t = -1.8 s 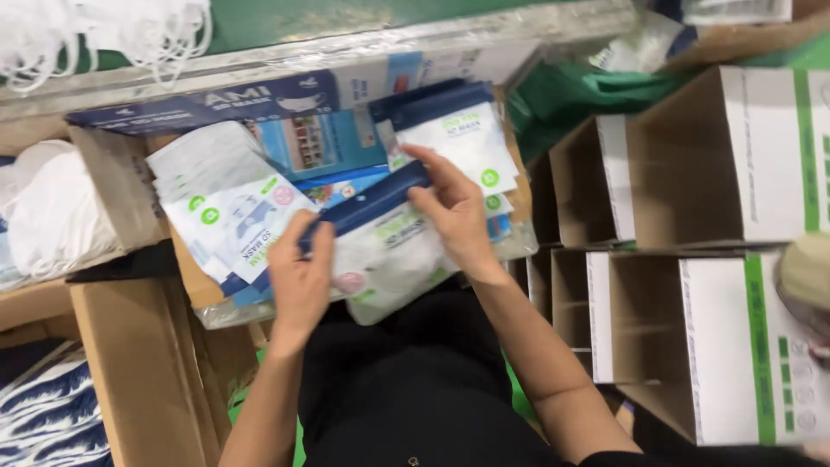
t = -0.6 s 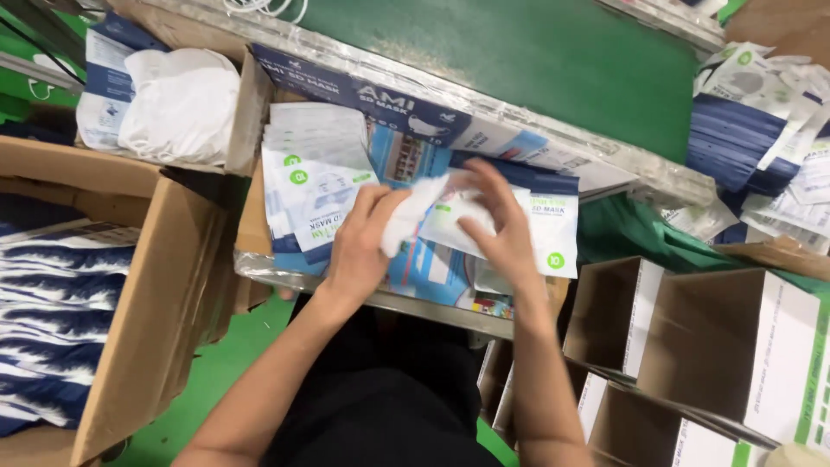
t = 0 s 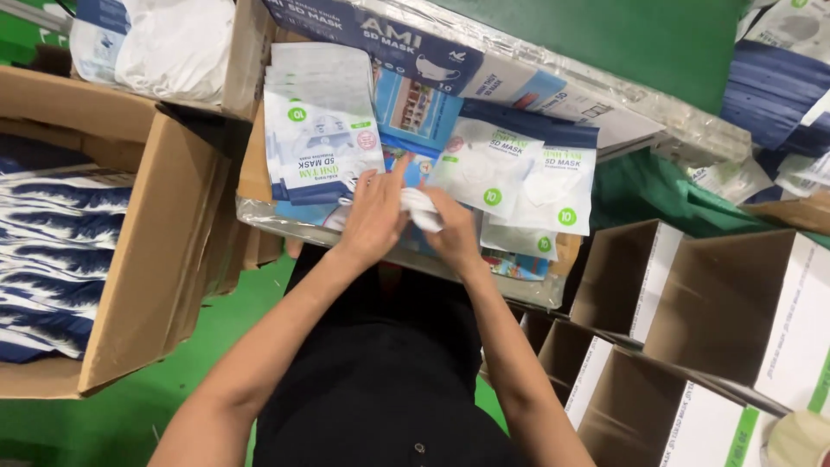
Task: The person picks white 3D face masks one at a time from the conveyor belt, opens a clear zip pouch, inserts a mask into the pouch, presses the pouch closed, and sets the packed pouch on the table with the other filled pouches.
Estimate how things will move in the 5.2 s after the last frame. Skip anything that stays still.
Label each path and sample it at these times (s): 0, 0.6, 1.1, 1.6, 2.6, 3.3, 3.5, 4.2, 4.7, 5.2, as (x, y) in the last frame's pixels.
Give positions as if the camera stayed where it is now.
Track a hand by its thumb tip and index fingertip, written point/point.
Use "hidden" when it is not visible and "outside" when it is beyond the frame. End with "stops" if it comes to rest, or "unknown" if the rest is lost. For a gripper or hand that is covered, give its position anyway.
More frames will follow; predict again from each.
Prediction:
stack of white masks: (418, 206) (412, 188) (418, 185) (421, 179) hidden hidden hidden hidden hidden hidden
white and navy zip pouch: (327, 152) (337, 160) (335, 154) (349, 159) (411, 207) (494, 180) (474, 155) stops
stack of white masks: outside outside outside outside outside outside outside (423, 194) (420, 221) (384, 177)
left hand: (400, 215)/(400, 168) (376, 196)/(383, 168) (368, 179)/(362, 176) (359, 190)/(352, 170) (362, 166)/(368, 158) (492, 223)/(499, 171) (447, 171)/(443, 129) (416, 213)/(404, 153) (394, 218)/(401, 203) (366, 188)/(365, 176)
right hand: (419, 219)/(418, 189) (417, 192)/(417, 166) (416, 188)/(421, 176) (407, 185)/(411, 164) (447, 206)/(438, 189) outside outside (420, 209)/(430, 164) (413, 227)/(413, 203) (392, 175)/(399, 163)

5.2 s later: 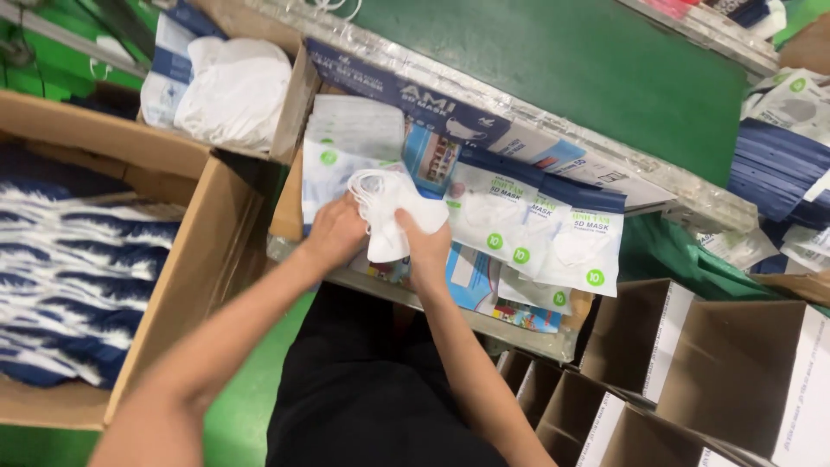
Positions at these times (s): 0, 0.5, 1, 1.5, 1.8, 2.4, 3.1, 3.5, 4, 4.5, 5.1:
stack of white masks: (396, 214) (454, 215) (440, 227) hidden hidden hidden hidden hidden hidden hidden hidden
white and navy zip pouch: (335, 182) (396, 167) (376, 177) (464, 237) (504, 284) (495, 266) (543, 214) stops
stack of white masks: hidden hidden hidden hidden hidden hidden outside outside (367, 230) (421, 210) (429, 248)
single white mask: hidden hidden hidden hidden hidden hidden hidden outside (410, 47) hidden hidden
left hand: (377, 224)/(377, 212) (404, 231)/(402, 225) (394, 228)/(392, 210) (448, 318)/(448, 314) (499, 264)/(505, 256) (478, 246)/(473, 242) (413, 221)/(408, 170) (453, 115)/(438, 19) (362, 234)/(346, 218) (397, 229)/(407, 189) (410, 253)/(419, 206)
right hand: (402, 212)/(409, 201) (436, 212)/(444, 202) (443, 230)/(436, 233) (490, 270)/(493, 258) (487, 286)/(485, 271) (535, 246)/(556, 213) outside (446, 47)/(472, 4) (434, 46)/(441, 34) (450, 231)/(468, 173) (424, 261)/(435, 223)

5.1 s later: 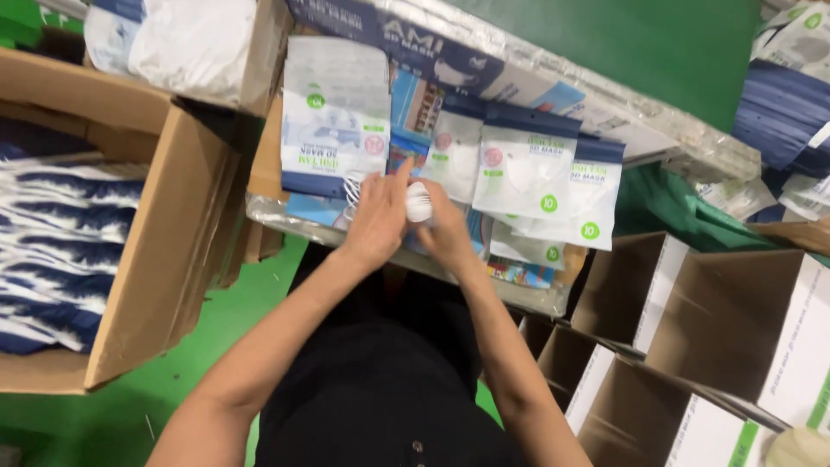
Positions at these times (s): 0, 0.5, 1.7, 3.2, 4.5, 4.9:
stack of white masks: (415, 202) (433, 187) (426, 194) hidden hidden hidden
white and navy zip pouch: (335, 143) (344, 147) (374, 147) (520, 170) (552, 180) (552, 180)
stack of white masks: outside outside outside outside (424, 203) (431, 222)
left hand: (400, 212)/(407, 161) (336, 195)/(346, 184) (388, 196)/(385, 177) (484, 225)/(494, 165) (414, 226)/(414, 156) (403, 211)/(407, 195)
right hand: (413, 219)/(425, 180) (436, 191)/(441, 179) (418, 207)/(416, 193) outside (412, 227)/(442, 158) (425, 220)/(429, 194)

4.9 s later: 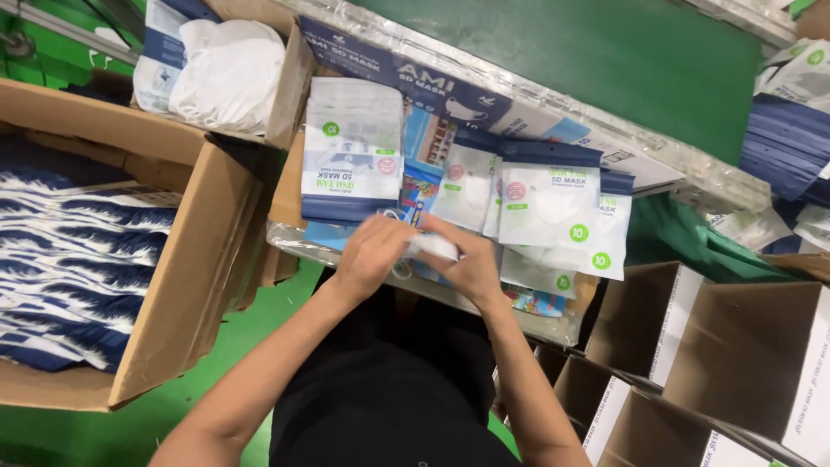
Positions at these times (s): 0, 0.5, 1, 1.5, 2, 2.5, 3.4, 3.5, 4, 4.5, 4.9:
stack of white masks: (428, 246) (391, 209) (409, 214) (401, 205) hidden hidden hidden hidden hidden hidden hidden
white and navy zip pouch: (351, 169) (335, 172) (362, 162) (337, 175) (400, 235) (460, 307) (468, 292) (411, 215) (402, 224) (412, 244) (440, 224)
red tape dispenser: hidden hidden hidden hidden outside outside outside outside outside (713, 179) (699, 190)
left hand: (402, 235)/(406, 220) (362, 213)/(369, 205) (368, 199)/(363, 197) (370, 205)/(360, 186) (407, 239)/(415, 193) (437, 262)/(424, 261) (466, 276)/(461, 269) (432, 207)/(420, 199) (413, 184)/(402, 188) (420, 210)/(413, 210) (437, 173)/(432, 171)
right hand: (425, 244)/(428, 219) (397, 210)/(401, 199) (404, 211)/(415, 201) (403, 216)/(410, 197) (456, 271)/(459, 262) (541, 309)/(547, 285) (598, 343)/(643, 319) (759, 400)/(822, 392) outside (673, 196)/(661, 188) (588, 213)/(623, 182)

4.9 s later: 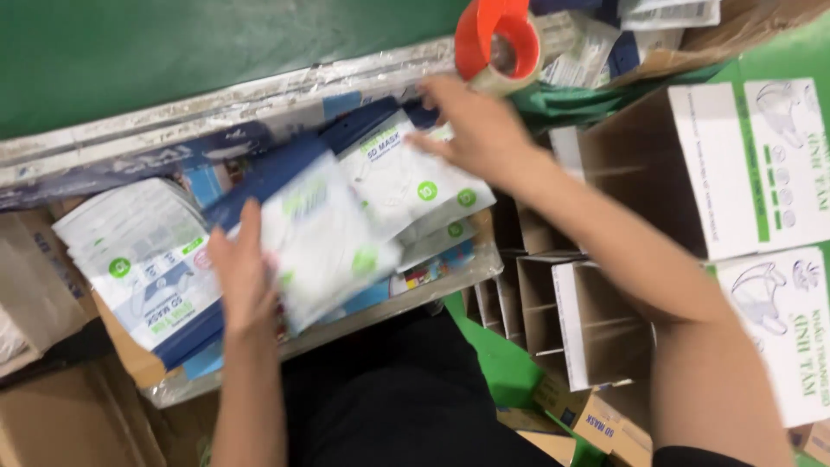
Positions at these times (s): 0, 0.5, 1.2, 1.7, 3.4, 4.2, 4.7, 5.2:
white and navy zip pouch: (311, 233) (371, 178) hidden hidden hidden hidden hidden hidden
bunch of filled mask pouches: hidden hidden (436, 175) (413, 190) (616, 279) outside (773, 426) (668, 350)
white and green carton: (739, 331) (739, 331) (739, 331) (739, 331) (739, 331) (690, 336) (648, 341) (689, 353)
left hand: (251, 205)/(251, 202) (356, 185)/(306, 164) (334, 199)/(277, 143) (376, 288)/(360, 200) (327, 203)/(262, 174) unknown
right hand: (413, 142)/(422, 86) (388, 183)/(422, 144) (457, 223)/(464, 191) (432, 246)/(440, 207) (640, 341)/(637, 328) outside (815, 446)/(817, 406) (683, 334)/(689, 328)

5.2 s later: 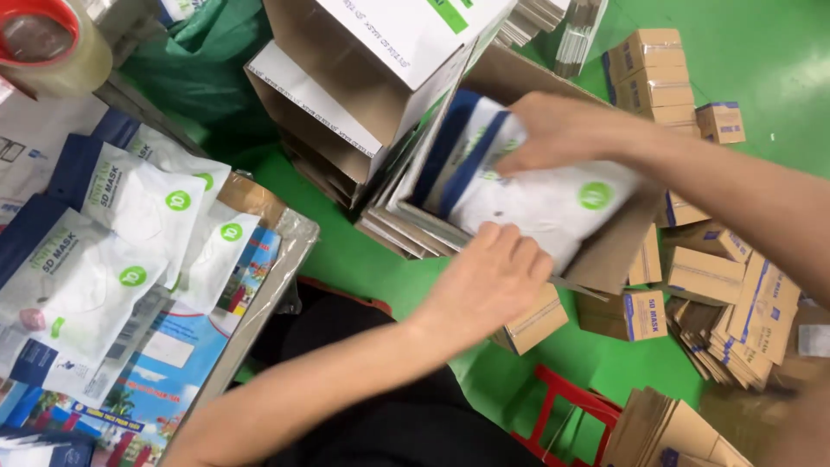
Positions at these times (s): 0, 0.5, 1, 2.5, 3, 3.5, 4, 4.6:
bunch of filled mask pouches: (525, 182) (489, 167) (509, 161) hidden hidden (497, 296) stops
white and green carton: (538, 175) (546, 157) (573, 156) outside stops
single white mask: hidden hidden hidden hidden hidden outside outside (124, 346)
left hand: (514, 276)/(521, 263) (544, 266)/(547, 248) (561, 267)/(574, 251) (129, 434)/(14, 466) outside outside outside/(70, 459) outside
right hand: (507, 174)/(517, 157) (485, 179)/(500, 145) (491, 168)/(489, 99) outside outside outside outside (121, 326)/(91, 335)

